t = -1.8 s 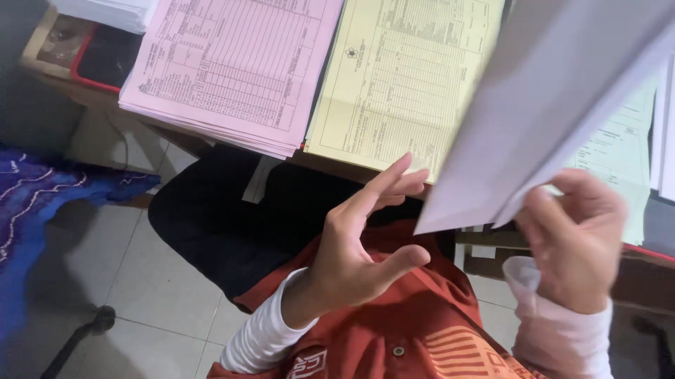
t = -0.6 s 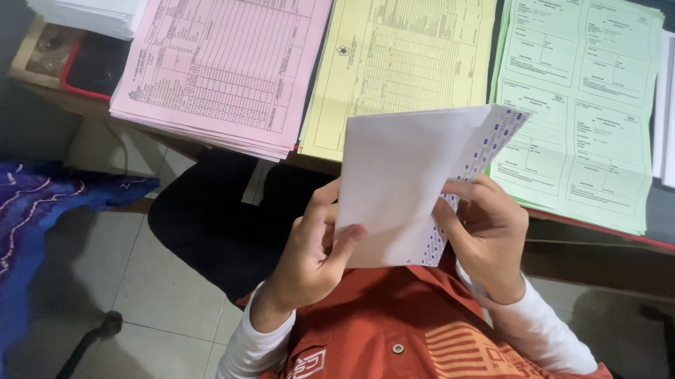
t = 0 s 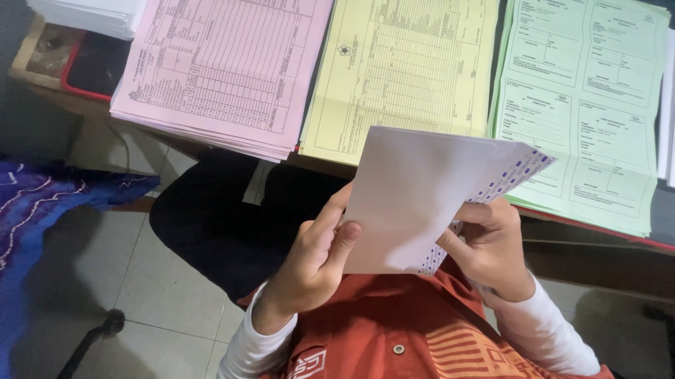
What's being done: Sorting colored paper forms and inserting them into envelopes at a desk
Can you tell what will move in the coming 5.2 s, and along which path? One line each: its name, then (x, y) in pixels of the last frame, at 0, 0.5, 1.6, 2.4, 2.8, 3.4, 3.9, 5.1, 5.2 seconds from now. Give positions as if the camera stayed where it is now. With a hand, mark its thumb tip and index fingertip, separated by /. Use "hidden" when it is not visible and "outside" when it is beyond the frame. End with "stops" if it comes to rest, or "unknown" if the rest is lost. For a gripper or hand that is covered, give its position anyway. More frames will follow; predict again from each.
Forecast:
white envelope: (420, 198) (386, 186) (305, 154) outside outside outside outside outside outside
folded yellow form: hidden (456, 198) (486, 85) stops
left hand: (356, 227)/(358, 176) (335, 214)/(358, 186) (318, 206)/(274, 172) (25, 28)/outside outside outside outside outside outside
right hand: (431, 225)/(438, 235) (467, 206)/(482, 225) (419, 194)/(413, 176) (429, 154)/(442, 120) (390, 146)/(387, 144) (378, 154)/(375, 148) (382, 156)/(377, 147) (377, 154)/(371, 143) (378, 153)/(370, 143)

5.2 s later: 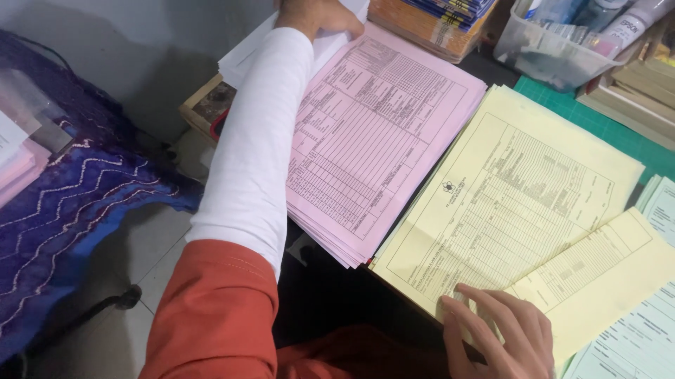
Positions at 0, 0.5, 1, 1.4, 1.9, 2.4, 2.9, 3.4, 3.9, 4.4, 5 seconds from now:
white envelope: (325, 44) (308, 39) (286, 79) stops
folded yellow form: (593, 282) (593, 282) (593, 282) (593, 282) (593, 282) (586, 291) (570, 307) (531, 327) (553, 327) (504, 342) (487, 341)
left hand: (361, 39)/(332, 7) (323, 75)/(282, 34) (291, 108)/(255, 25) (386, 152)/(356, 57) (454, 330)/(480, 321) (441, 323)/(476, 321) (459, 351)/(482, 319) outside/(483, 308) outside outside/(425, 339) (414, 364)/(404, 358)
right hand: (447, 308)/(445, 300) (445, 305)/(444, 300) (445, 300)/(442, 301) (454, 327)/(460, 328) outside (515, 367)/(537, 325) outside outside outside/(536, 362) outside/(482, 342) outside/(470, 339)

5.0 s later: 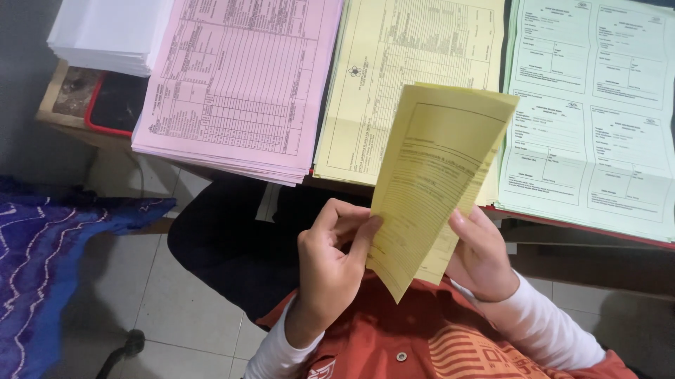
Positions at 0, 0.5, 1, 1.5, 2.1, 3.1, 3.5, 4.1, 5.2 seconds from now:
folded yellow form: (438, 184) (406, 158) (385, 172) (387, 155) (409, 93) (401, 76) (396, 83) (396, 81) (399, 89)
left hand: (379, 221)/(371, 222) (307, 208)/(299, 211) (270, 214)/(259, 219) (267, 201)/(265, 205) (248, 105)/(249, 105) (457, 211)/(447, 162) (458, 213)/(445, 163) (428, 194)/(380, 131) (392, 166)/(329, 113)
right hand: (456, 207)/(418, 183) (453, 233)/(469, 187) (486, 222)/(483, 198) (489, 172)/(478, 169) (543, 123)/(543, 129) (474, 168)/(445, 151) (474, 69)/(480, 64) (474, 38)/(482, 39) (412, 27)/(430, 36)

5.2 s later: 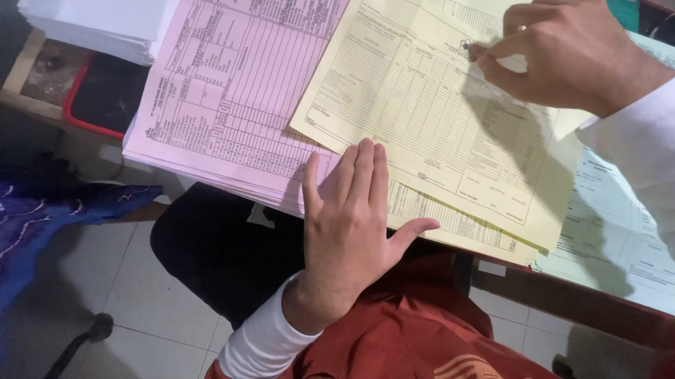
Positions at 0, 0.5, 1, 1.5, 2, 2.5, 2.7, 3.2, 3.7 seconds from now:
folded yellow form: (448, 121) (442, 118) (445, 112) (456, 110) (429, 87) (462, 123) (455, 118) (472, 116) (477, 115)
left hand: (443, 222)/(376, 148) (441, 221)/(375, 143) (440, 219)/(373, 145) (356, 127)/(320, 85) (303, 114)/(296, 89) (480, 266)/(492, 252) (495, 272)/(524, 269) (414, 230)/(439, 207) (429, 235)/(437, 209)
right hand: (474, 53)/(492, 66) (387, 115)/(397, 112) unknown

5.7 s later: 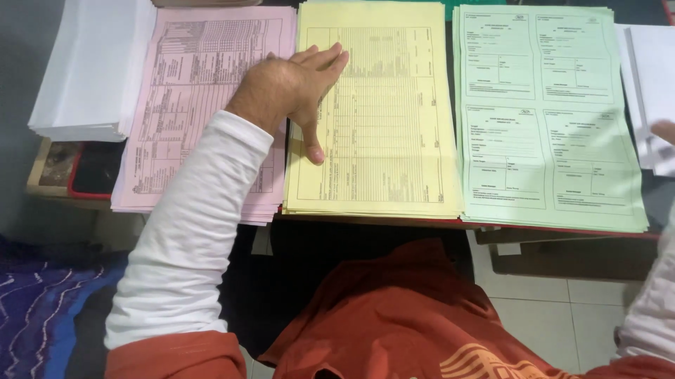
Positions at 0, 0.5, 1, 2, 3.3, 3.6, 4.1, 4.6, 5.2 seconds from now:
white envelope: (656, 84) (652, 85) (650, 85) (331, 242) (341, 232) (336, 241) (335, 242) (300, 262) (290, 271)
left hand: (315, 166)/(345, 53) (323, 165)/(347, 53) (387, 65)/(347, 24) (300, 264)/(283, 238) (312, 274)/(293, 240) (310, 281)/(295, 256) (315, 283)/(301, 275) (285, 281)/(275, 266) (271, 275)/(265, 267)

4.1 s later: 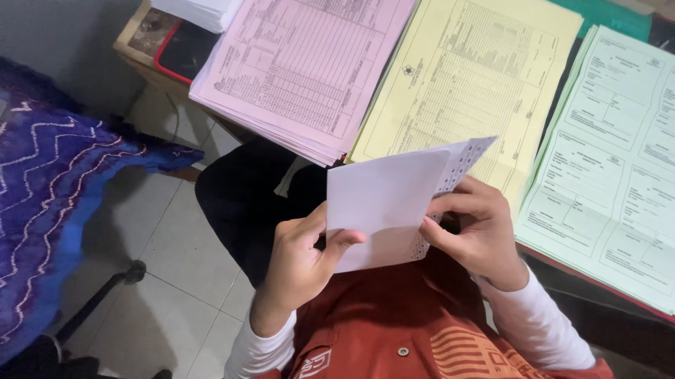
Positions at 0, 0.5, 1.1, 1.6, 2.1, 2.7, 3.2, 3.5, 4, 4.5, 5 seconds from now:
white envelope: (392, 206) (357, 210) (348, 214) (322, 200) (356, 194) (385, 239) outside outside stops
folded pink form: hidden (425, 202) (433, 206) (568, 159) (548, 150) stops
left hand: (365, 234)/(352, 222) (333, 222)/(325, 206) (322, 212)/(317, 202) (287, 202)/(257, 180) (330, 216)/(295, 180) (321, 228)/(317, 189) outside outside (239, 1)/outside (375, 62)/outside (449, 232)/(457, 202)
right hand: (418, 222)/(425, 217) (441, 209)/(443, 215) (447, 224)/(449, 235) (606, 168)/(669, 134) (458, 224)/(454, 210) (460, 199)/(453, 190) (458, 188)/(469, 169) (449, 184)/(448, 179) (438, 179)/(433, 180) (543, 242)/(534, 233) (499, 238)/(508, 215)

